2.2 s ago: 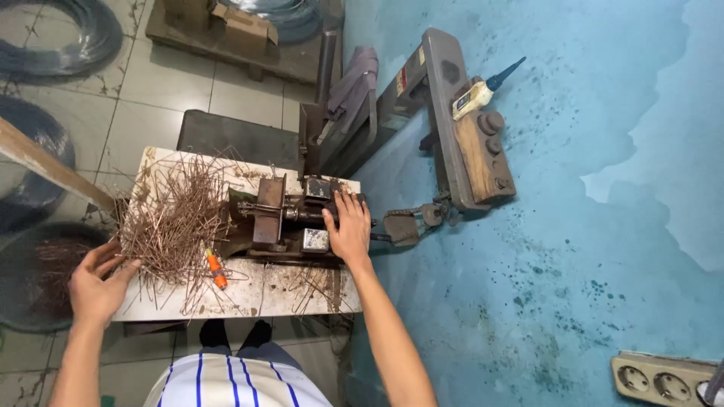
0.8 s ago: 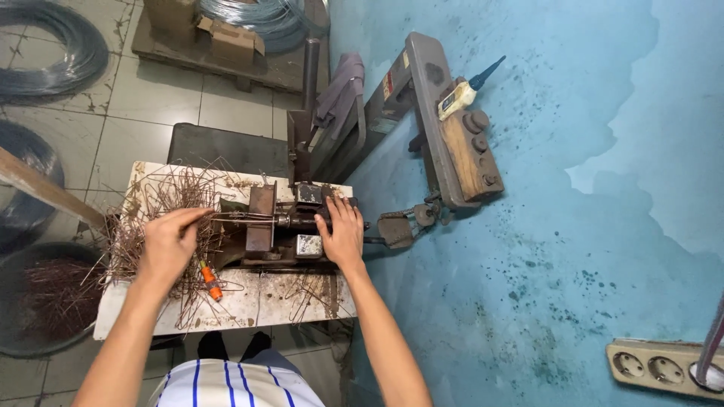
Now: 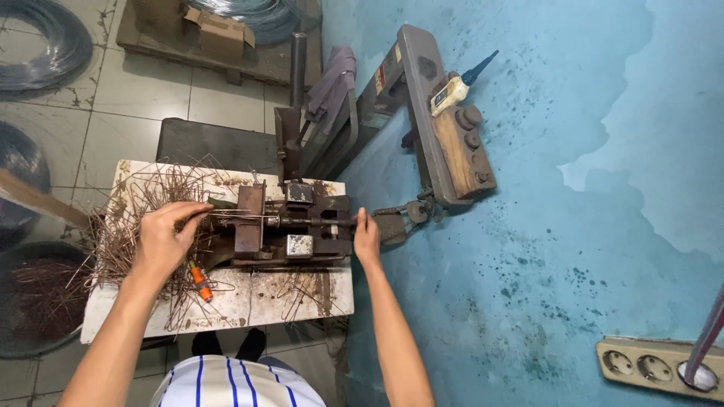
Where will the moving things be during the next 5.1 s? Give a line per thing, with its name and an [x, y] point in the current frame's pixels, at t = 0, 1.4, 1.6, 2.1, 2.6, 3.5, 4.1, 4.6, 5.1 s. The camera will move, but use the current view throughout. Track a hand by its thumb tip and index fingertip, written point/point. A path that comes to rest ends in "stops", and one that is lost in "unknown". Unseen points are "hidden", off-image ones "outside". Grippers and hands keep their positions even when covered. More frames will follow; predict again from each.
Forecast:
small bunch of copper wires: [234, 214] [264, 216] [266, 215] [269, 212] [258, 214] [260, 215] [263, 218] [265, 218] hidden
left hand: [199, 216]/[208, 209] [237, 221]/[242, 214] [239, 221]/[247, 211] [231, 228]/[238, 225] [235, 234]/[243, 223] [242, 239]/[254, 216] [247, 252]/[252, 225] [273, 244]/[261, 217] [273, 252]/[274, 215]
right hand: [363, 209]/[352, 220] [375, 210]/[375, 227] [377, 209]/[373, 212] [289, 223]/[284, 206] [299, 225]/[273, 212] [283, 222]/[273, 221] [242, 232]/[255, 229] [273, 238]/[283, 233] [368, 215]/[383, 212]

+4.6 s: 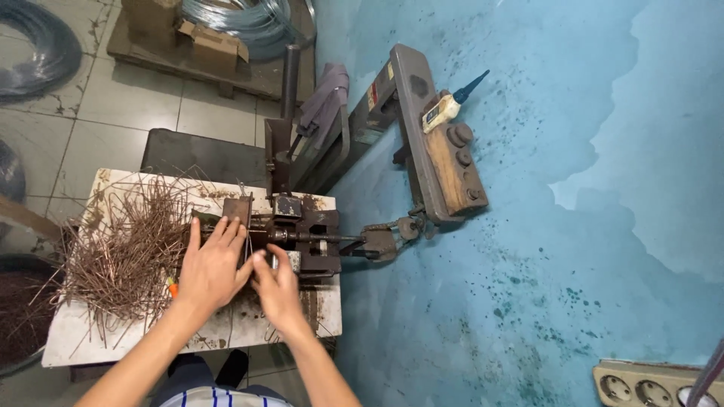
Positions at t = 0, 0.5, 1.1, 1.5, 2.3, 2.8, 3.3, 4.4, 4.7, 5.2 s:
left hand: [257, 259]/[246, 229] [256, 267]/[259, 228] [258, 266]/[263, 231] [257, 264]/[264, 231] [267, 260]/[251, 214] stops
right hand: [257, 253]/[268, 247] [358, 230]/[373, 228] [357, 228]/[366, 238] [355, 229]/[366, 239] [352, 229]/[362, 237] [344, 229]/[359, 237] [341, 224]/[358, 239] [341, 224]/[345, 232] [342, 223]/[355, 229] [340, 226]/[343, 232]

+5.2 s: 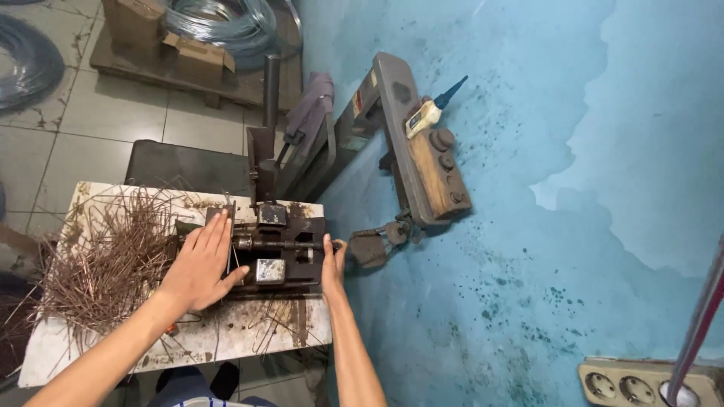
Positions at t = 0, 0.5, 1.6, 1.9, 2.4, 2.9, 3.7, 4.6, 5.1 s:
hinged metal clamp lever: [268, 129] [268, 129] [287, 251] [275, 279] stops
left hand: [253, 271]/[231, 227] [255, 264]/[233, 228] [262, 263]/[277, 217] [247, 295]/[266, 251] [299, 362]/[284, 332] [288, 335]/[278, 330] stops
right hand: [326, 236]/[330, 241] [323, 231]/[343, 243] [323, 237]/[334, 244] [350, 250]/[337, 257] [319, 292]/[326, 267] [376, 298]/[372, 295] [320, 298]/[331, 270] [330, 245]/[331, 224] [392, 267]/[389, 259]

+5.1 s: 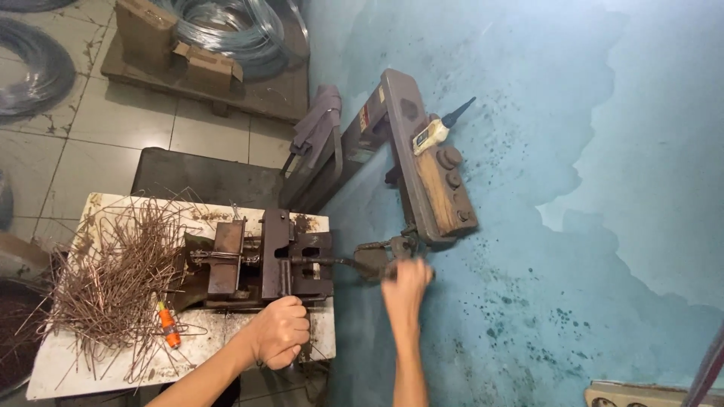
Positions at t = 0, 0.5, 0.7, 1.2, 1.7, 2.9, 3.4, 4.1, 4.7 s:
hinged metal clamp lever: [284, 294] [282, 292] [281, 294] [282, 293] [284, 294] [282, 291] [285, 190] [278, 152] [278, 148]
left hand: [299, 347]/[291, 344] [300, 346]/[289, 345] [302, 348]/[289, 347] [296, 347]/[287, 345] [301, 347]/[290, 346] [261, 304]/[280, 250] [275, 194]/[266, 212] [257, 152]/[268, 184] [250, 231]/[242, 220]
right hand: [397, 281]/[394, 273] [336, 265]/[335, 243] [344, 333]/[344, 320] [365, 204]/[368, 191] [341, 319]/[345, 317] [366, 313]/[369, 321] [337, 324]/[340, 316] [340, 270]/[344, 268] [339, 248]/[331, 268]

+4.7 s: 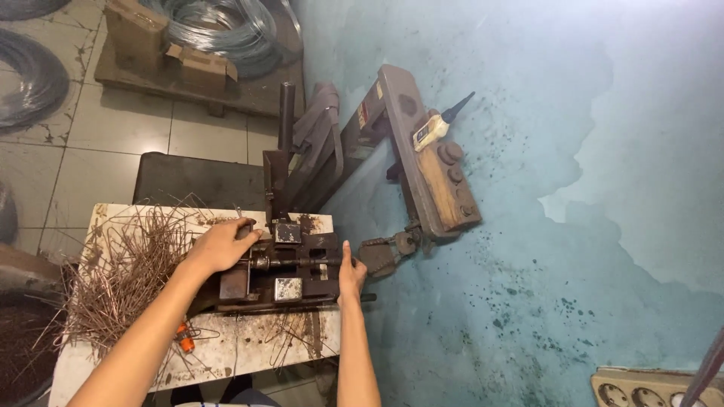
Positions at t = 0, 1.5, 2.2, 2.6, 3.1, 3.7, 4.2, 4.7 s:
left hand: [259, 234]/[249, 224] [264, 266]/[276, 236] [254, 266]/[272, 243] [259, 266]/[273, 236] [259, 263]/[280, 236] [278, 241]/[287, 233] [279, 252]/[288, 246] [279, 256]/[279, 252]
right hand: [345, 246]/[338, 266] [366, 246]/[357, 255] [367, 247]/[362, 255] stops

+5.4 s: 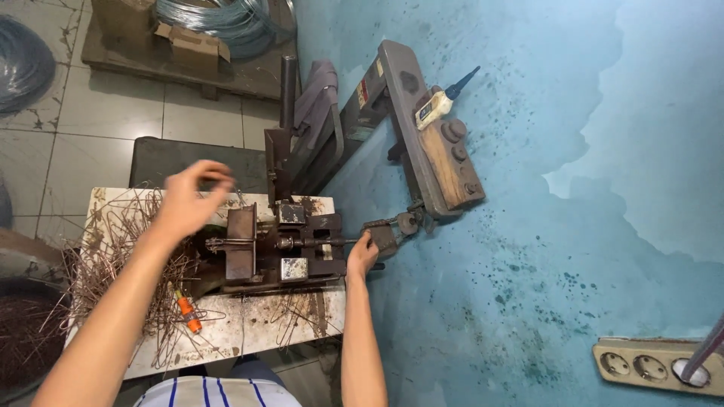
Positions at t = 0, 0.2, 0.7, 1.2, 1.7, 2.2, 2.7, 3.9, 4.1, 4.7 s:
small bunch of copper wires: hidden hidden hidden hidden [178, 233] [197, 202] [227, 226] [259, 242] stops
left hand: [226, 191]/[230, 173] [184, 247]/[174, 225] [167, 244]/[156, 221] [162, 243]/[167, 229] [177, 237]/[180, 235] [194, 206]/[196, 197] [205, 199]/[201, 189] [244, 268]/[251, 241] stops
right hand: [368, 230]/[367, 234] [369, 231]/[364, 233] [369, 231]/[365, 233] [369, 232]/[366, 234] [369, 231]/[363, 234] [369, 230]/[364, 235] [297, 235]/[305, 227] [275, 240]/[275, 241] [282, 246]/[267, 237] [287, 248]/[274, 246]

